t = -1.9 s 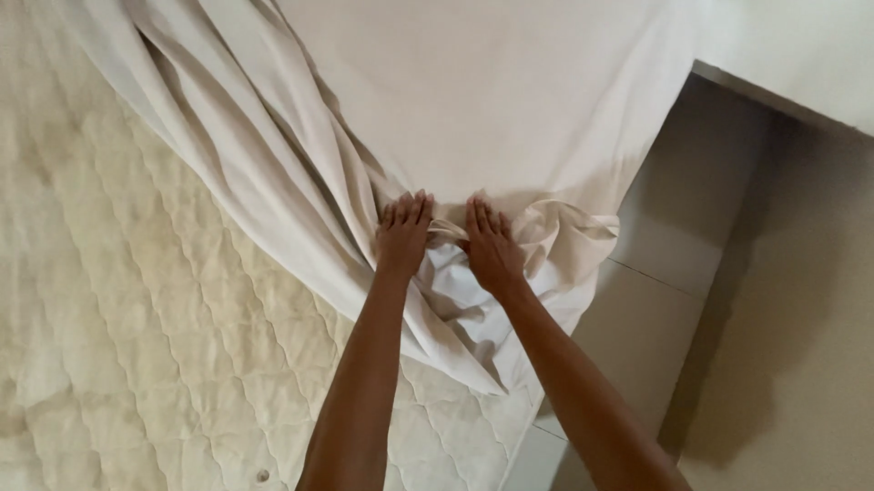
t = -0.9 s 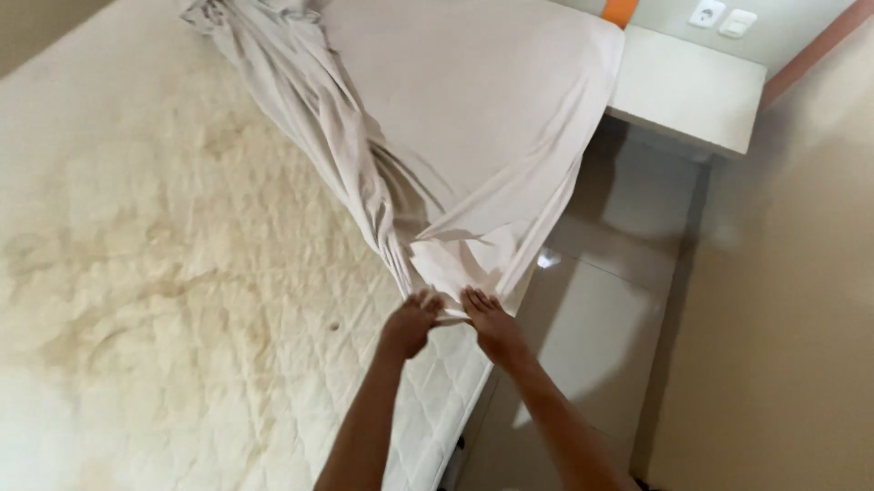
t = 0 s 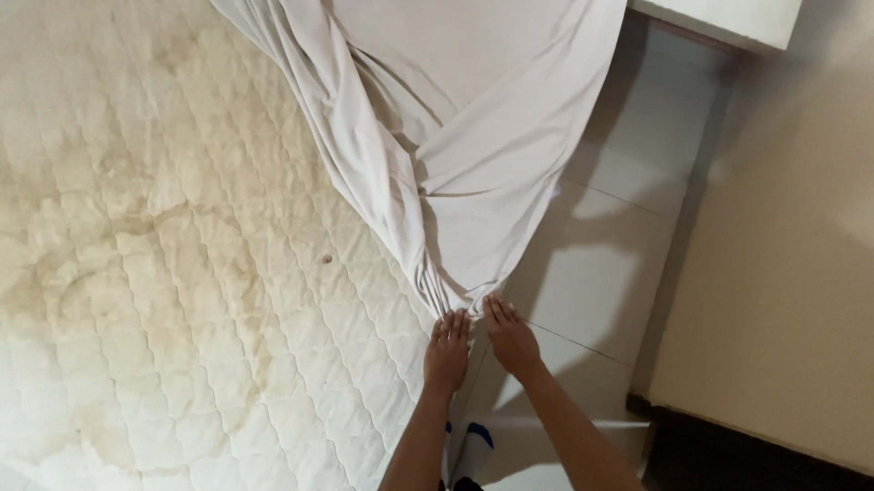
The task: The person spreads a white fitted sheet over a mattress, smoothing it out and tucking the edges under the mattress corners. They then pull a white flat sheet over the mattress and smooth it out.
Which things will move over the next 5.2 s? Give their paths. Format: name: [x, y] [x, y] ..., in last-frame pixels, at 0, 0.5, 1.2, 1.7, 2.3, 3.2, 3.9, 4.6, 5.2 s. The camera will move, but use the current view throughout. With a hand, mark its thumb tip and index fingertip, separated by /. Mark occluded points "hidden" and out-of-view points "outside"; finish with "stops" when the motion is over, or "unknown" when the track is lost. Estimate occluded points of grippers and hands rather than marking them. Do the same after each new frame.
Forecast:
white bed sheet: [444, 116] outside stops
left hand: [470, 345]/[465, 315] [445, 299]/[435, 262] [224, 391]/[174, 352] outside outside outside outside outside outside
right hand: [487, 327]/[485, 299] [449, 301]/[473, 262] [198, 416]/[226, 331] outside outside outside outside outside outside

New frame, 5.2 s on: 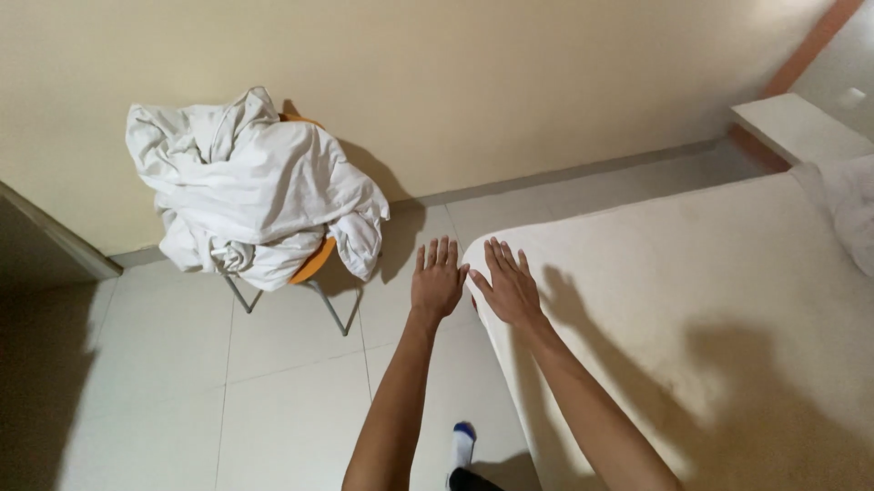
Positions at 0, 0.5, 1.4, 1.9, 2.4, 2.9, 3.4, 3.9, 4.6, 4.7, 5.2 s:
left hand: [465, 264]/[451, 239] [445, 195]/[439, 176] [460, 109]/[462, 95] [485, 106]/[487, 94] [515, 81]/[522, 72] [551, 77]/[563, 69] [594, 80]/[609, 71] [638, 82]/[654, 77] [706, 90]/[724, 84] [715, 92]/[732, 86] [755, 106]/[774, 101]
right hand: [471, 271]/[490, 239] [455, 195]/[471, 173] [473, 108]/[493, 98] [484, 99]/[506, 93] [512, 75]/[535, 70] [553, 72]/[579, 76] [588, 71]/[613, 78] [638, 79]/[662, 87] [701, 80]/[725, 88] [710, 81]/[734, 89] [759, 92]/[786, 99]

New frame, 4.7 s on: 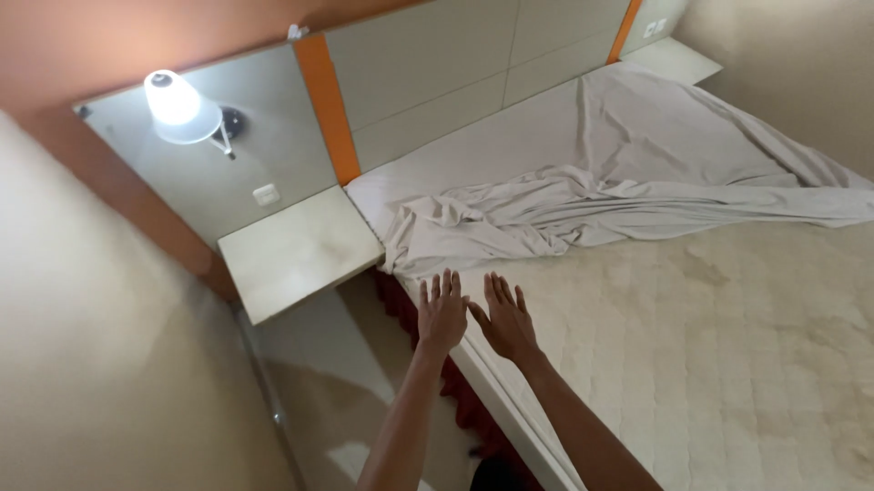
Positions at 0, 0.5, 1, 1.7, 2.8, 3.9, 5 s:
white bed sheet: [608, 175] [608, 175] [608, 175] [608, 175] [583, 161] [603, 197] [647, 265]
left hand: [465, 295]/[453, 269] [461, 246]/[451, 225] [465, 208]/[456, 194] [464, 225]/[454, 212] [475, 201]/[471, 178] [555, 342]/[557, 303] outside
right hand: [470, 302]/[491, 271] [466, 240]/[483, 214] [468, 194]/[480, 170] [466, 217]/[472, 197] [481, 204]/[476, 177] [581, 342]/[567, 298] outside

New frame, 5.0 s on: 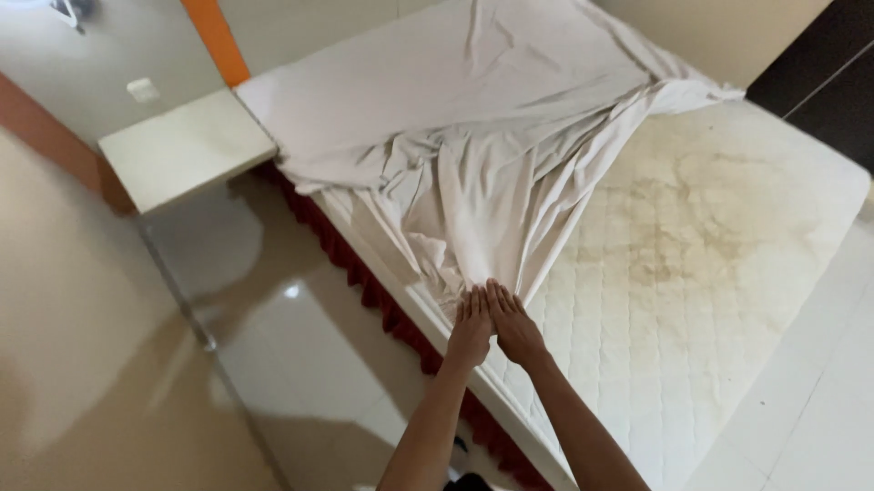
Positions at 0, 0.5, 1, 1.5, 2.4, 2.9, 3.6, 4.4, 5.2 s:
white bed sheet: [478, 130] [491, 143] [478, 159] [480, 149] [480, 149] [480, 149] [480, 149] [459, 156] [474, 153]
left hand: [479, 330]/[485, 291] [492, 379]/[497, 343] [476, 405]/[477, 364] [476, 365]/[469, 325] [450, 271]/[439, 237] [437, 227]/[428, 199] [400, 193]/[391, 170] [398, 195]/[390, 176] [408, 205]/[407, 189]
right hand: [504, 325]/[487, 287] [518, 381]/[502, 345] [498, 404]/[485, 367] [485, 375]/[486, 336] [458, 269]/[468, 234] [442, 220]/[455, 191] [402, 175]/[411, 152] [405, 193]/[407, 169] [436, 199]/[434, 182]

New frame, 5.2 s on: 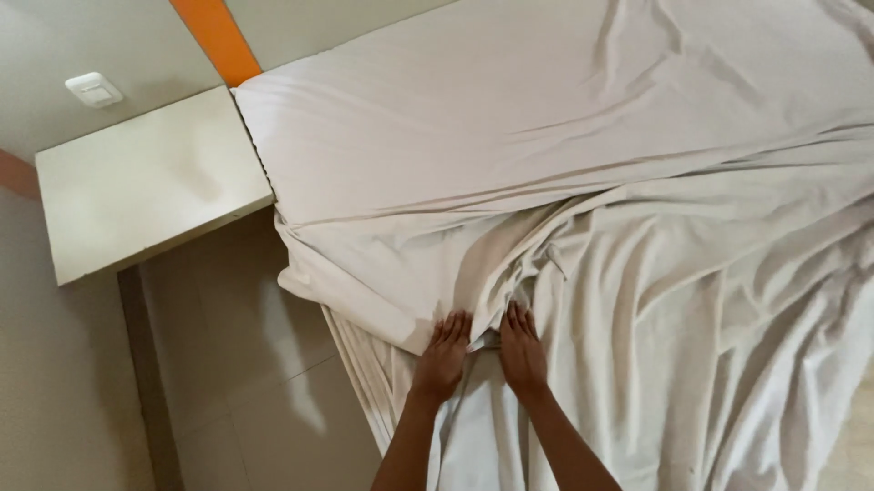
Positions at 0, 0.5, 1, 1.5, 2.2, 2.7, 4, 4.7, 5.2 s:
white bed sheet: [574, 232] [572, 254] [576, 261] [612, 256] [612, 256] [612, 256] [620, 422] [607, 442] outside
left hand: [463, 347]/[465, 315] [439, 418]/[450, 385] [417, 420]/[432, 383] outside/[462, 462] outside outside outside outside outside
right hand: [508, 334]/[510, 304] [509, 423]/[510, 383] [513, 482]/[505, 430] outside/[538, 475] outside outside outside outside outside

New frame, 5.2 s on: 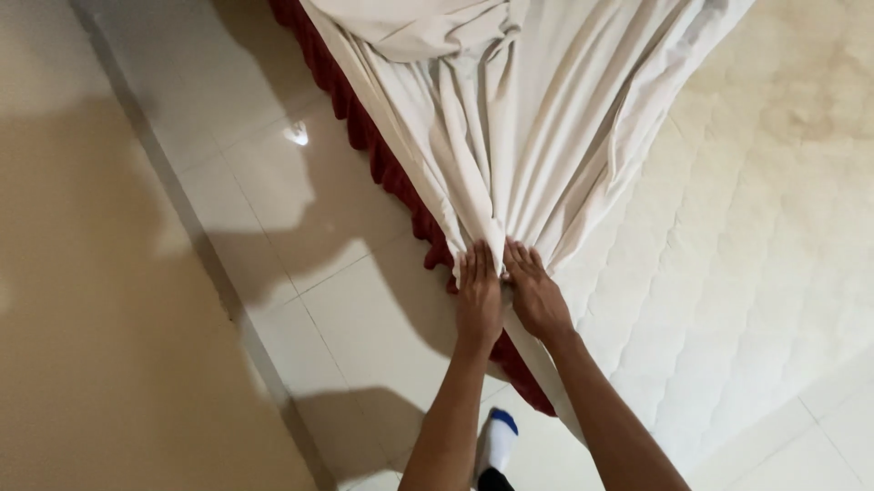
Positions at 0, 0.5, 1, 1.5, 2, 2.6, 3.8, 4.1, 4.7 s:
white bed sheet: [519, 89] [518, 125] [519, 142] [523, 147] [509, 183] outside stops
left hand: [499, 281]/[483, 243] [517, 393]/[509, 353] [522, 428]/[513, 387] [523, 398]/[499, 364] [516, 403]/[502, 368] [574, 438]/[545, 394] [868, 333]/[845, 275] outside outside
right hand: [513, 272]/[505, 239] [542, 388]/[527, 349] [540, 422]/[536, 386] [537, 408]/[546, 366] [534, 403]/[551, 358] [599, 453]/[627, 394] outside outside outside

